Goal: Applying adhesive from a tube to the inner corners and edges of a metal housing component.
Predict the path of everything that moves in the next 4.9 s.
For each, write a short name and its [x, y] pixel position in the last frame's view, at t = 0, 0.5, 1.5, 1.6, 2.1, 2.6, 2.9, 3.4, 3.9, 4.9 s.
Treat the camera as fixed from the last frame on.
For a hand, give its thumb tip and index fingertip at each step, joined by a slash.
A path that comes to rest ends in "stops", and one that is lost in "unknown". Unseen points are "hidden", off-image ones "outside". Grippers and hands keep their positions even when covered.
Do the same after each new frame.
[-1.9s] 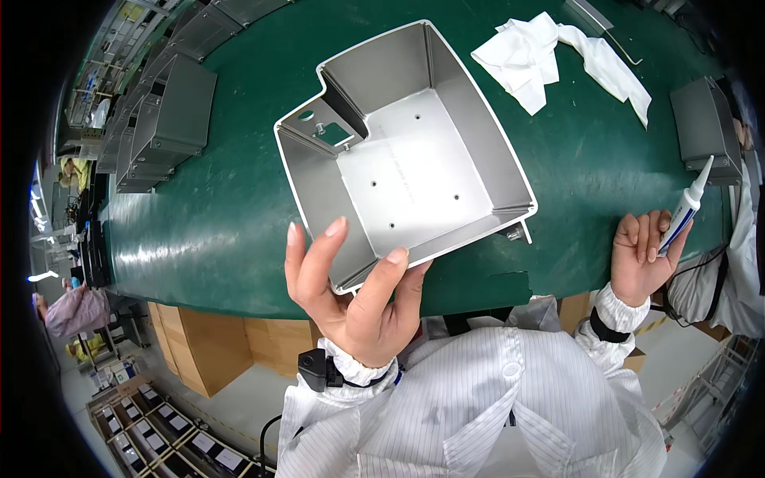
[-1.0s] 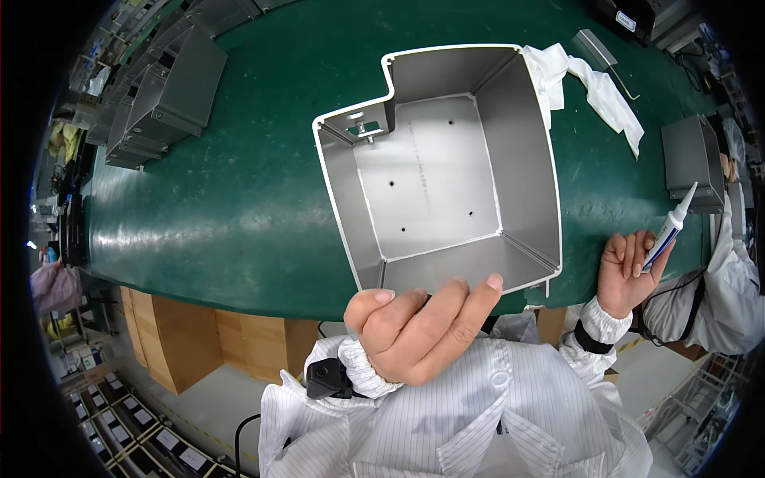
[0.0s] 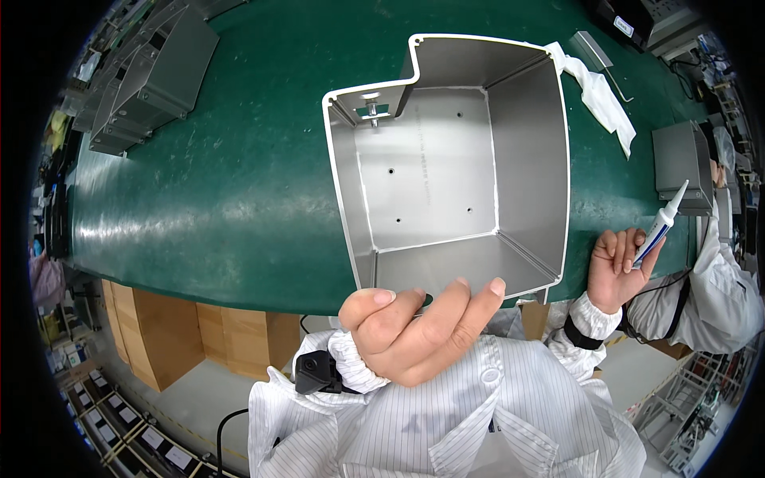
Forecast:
grey metal housing: [447, 171] [445, 159] [298, 44] [275, 38] [233, 39] [231, 37] [235, 36] [239, 36] [237, 33] [231, 33]
white and green adhesive tube: [660, 228] [658, 228] [636, 224] [635, 222] [636, 222] [639, 219] [640, 217] [643, 219] stops
left hand: [454, 307]/[490, 286] [444, 271]/[482, 259] [323, 94]/[320, 75] [291, 79]/[286, 59] [245, 75]/[233, 52] [239, 73]/[220, 53] [231, 74]/[192, 56] [237, 74]/[183, 59] [233, 68]/[182, 57] [221, 71]/[173, 67]
right hand: [662, 238]/[644, 246] [660, 239]/[642, 247] [640, 234]/[626, 241] [639, 234]/[626, 240] [641, 234]/[628, 237] [642, 231]/[631, 236] [642, 230]/[631, 236] [646, 230]/[634, 236] [647, 234]/[634, 238] [651, 229]/[642, 226]

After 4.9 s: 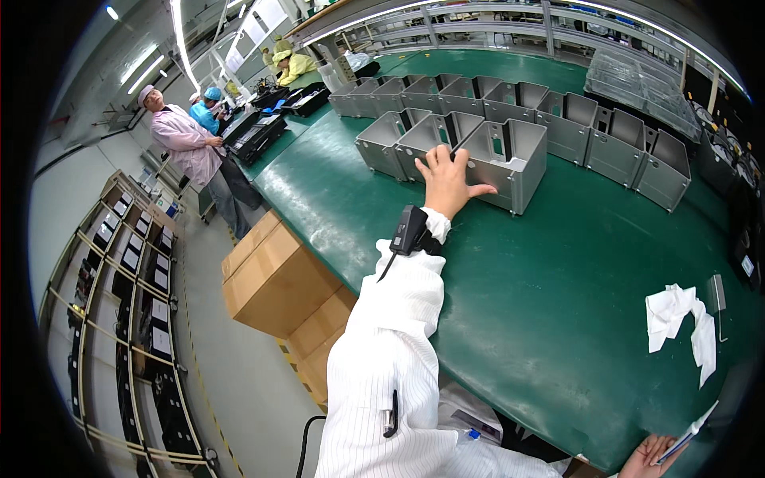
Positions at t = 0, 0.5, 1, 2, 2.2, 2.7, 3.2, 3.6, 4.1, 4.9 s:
white and green adhesive tube: [686, 437] [687, 435] [685, 436] [685, 436] [685, 437] [685, 436] [669, 422] [670, 420] [674, 410] [671, 414]
left hand: [491, 190]/[462, 158] [529, 207]/[514, 163] [520, 196]/[505, 166] [385, 153]/[377, 154] [384, 153]/[378, 152] [386, 154]/[379, 154] [456, 160]/[450, 154] [523, 176]/[514, 168] [560, 174]/[548, 164] [448, 154]/[427, 151]
right hand: [687, 447]/[681, 440] [688, 445]/[677, 444] [683, 443]/[672, 445] [680, 447]/[675, 443] [681, 447]/[677, 442] [683, 447]/[674, 443] [673, 432]/[665, 429] [672, 432]/[666, 425] [680, 420]/[670, 410] [674, 427]/[666, 420]

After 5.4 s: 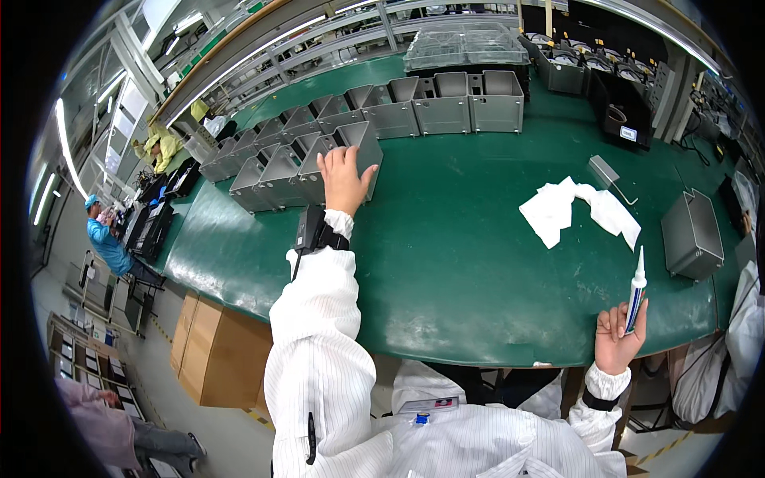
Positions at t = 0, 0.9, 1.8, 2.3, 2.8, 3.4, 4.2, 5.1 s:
white and green adhesive tube: [636, 295] [637, 298] [630, 294] [540, 278] [524, 260] [558, 269] [566, 290] [575, 298]
left hand: [371, 165]/[355, 150] [367, 167]/[305, 177] [404, 156]/[359, 146] [543, 295]/[559, 278] [524, 261]/[526, 264] [541, 300]/[540, 301] [544, 319]/[539, 323] [540, 325]/[528, 328]
right hand: [646, 301]/[631, 309] [646, 306]/[639, 299] [646, 297]/[627, 303] [573, 287]/[541, 284] [521, 301]/[515, 314] [537, 312]/[524, 319] [543, 319]/[527, 331] [548, 322]/[526, 342]

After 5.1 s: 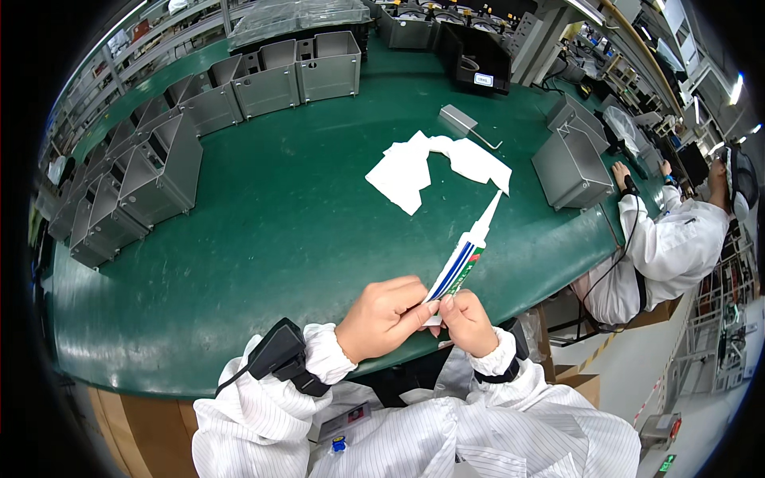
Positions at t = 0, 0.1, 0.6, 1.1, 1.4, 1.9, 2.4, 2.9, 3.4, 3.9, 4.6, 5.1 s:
white and green adhesive tube: [461, 263] [452, 262] [443, 264] [419, 270] [417, 270] [416, 268] [420, 273] [418, 267] [404, 242] [229, 185] [261, 189] [293, 168]
grey metal housing: [571, 168] [571, 168] [571, 168] [571, 168] [571, 168] [571, 168] [571, 168] [571, 168] [570, 185] [412, 227] [364, 218] [388, 224]
left hand: [432, 305]/[418, 311] [433, 301]/[419, 310] [431, 295]/[436, 309] [408, 283]/[416, 302] [412, 297]/[410, 306] [412, 298]/[408, 307] [417, 305]/[412, 310] [418, 298]/[415, 301] [406, 270]/[402, 282] [242, 198]/[258, 203] [291, 218]/[301, 209] [315, 195]/[322, 197]
right hand: [438, 299]/[420, 324] [439, 296]/[422, 324] [435, 293]/[416, 317] [416, 291]/[410, 326] [422, 298]/[416, 330] [417, 303]/[408, 328] [420, 307]/[409, 325] [585, 178]/[602, 174] [576, 186]/[592, 210] [441, 294]/[470, 282] [409, 248]/[411, 239] [441, 204]/[449, 224]

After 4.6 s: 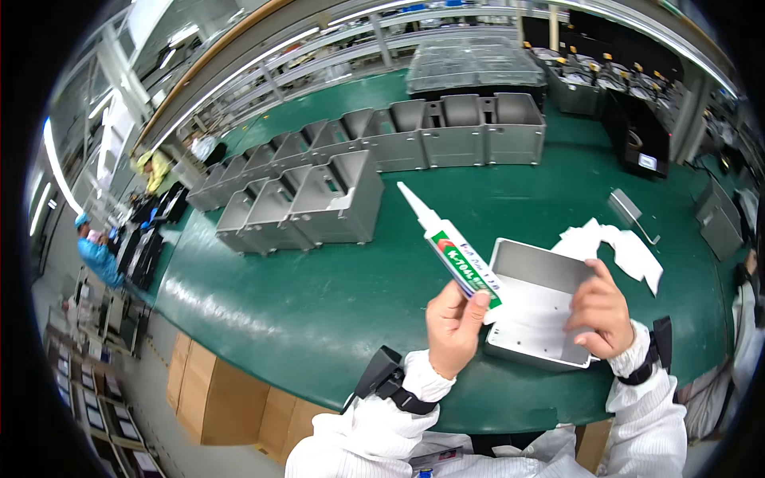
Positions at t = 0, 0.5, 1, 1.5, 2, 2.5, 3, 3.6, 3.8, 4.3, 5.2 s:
white and green adhesive tube: [459, 259] [490, 246] [487, 249] [483, 248] [479, 250] [481, 250] [425, 266] [399, 261] [413, 267] [418, 254] [425, 272]
left hand: [483, 294]/[491, 286] [506, 277]/[509, 277] [504, 278]/[510, 273] [501, 280]/[505, 282] [498, 281]/[502, 282] [500, 283]/[508, 277] [437, 296]/[443, 283] [440, 290]/[420, 269] [436, 289]/[434, 287] [434, 289]/[450, 301] [430, 290]/[443, 286]
right hand: [569, 340]/[570, 329] [601, 300]/[601, 316] [602, 300]/[601, 314] [600, 309]/[595, 321] [597, 311]/[592, 324] [596, 313]/[591, 325] [556, 334]/[571, 339] [550, 328]/[565, 337] [548, 333]/[568, 341] [552, 339]/[568, 347] [558, 336]/[575, 343]

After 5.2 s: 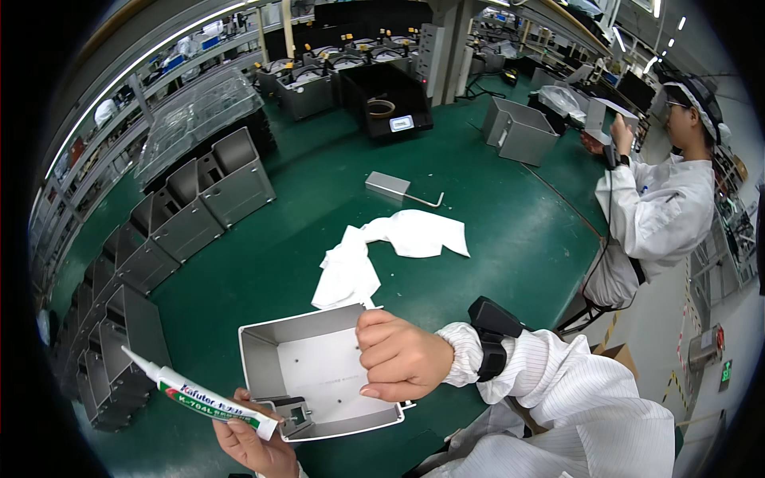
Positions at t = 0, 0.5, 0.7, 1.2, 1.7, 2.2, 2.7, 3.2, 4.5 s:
white and green adhesive tube: [206, 400] [212, 396] [210, 400] [210, 399] [213, 399] [218, 393] [223, 390] [210, 401] [208, 401]
left hand: [219, 416]/[231, 400] [233, 417]/[233, 393] [231, 416]/[232, 394] [224, 414]/[245, 408] [235, 418]/[238, 395] [238, 412]/[245, 397] [244, 413]/[245, 394] [227, 418]/[250, 417] [227, 420]/[242, 406]

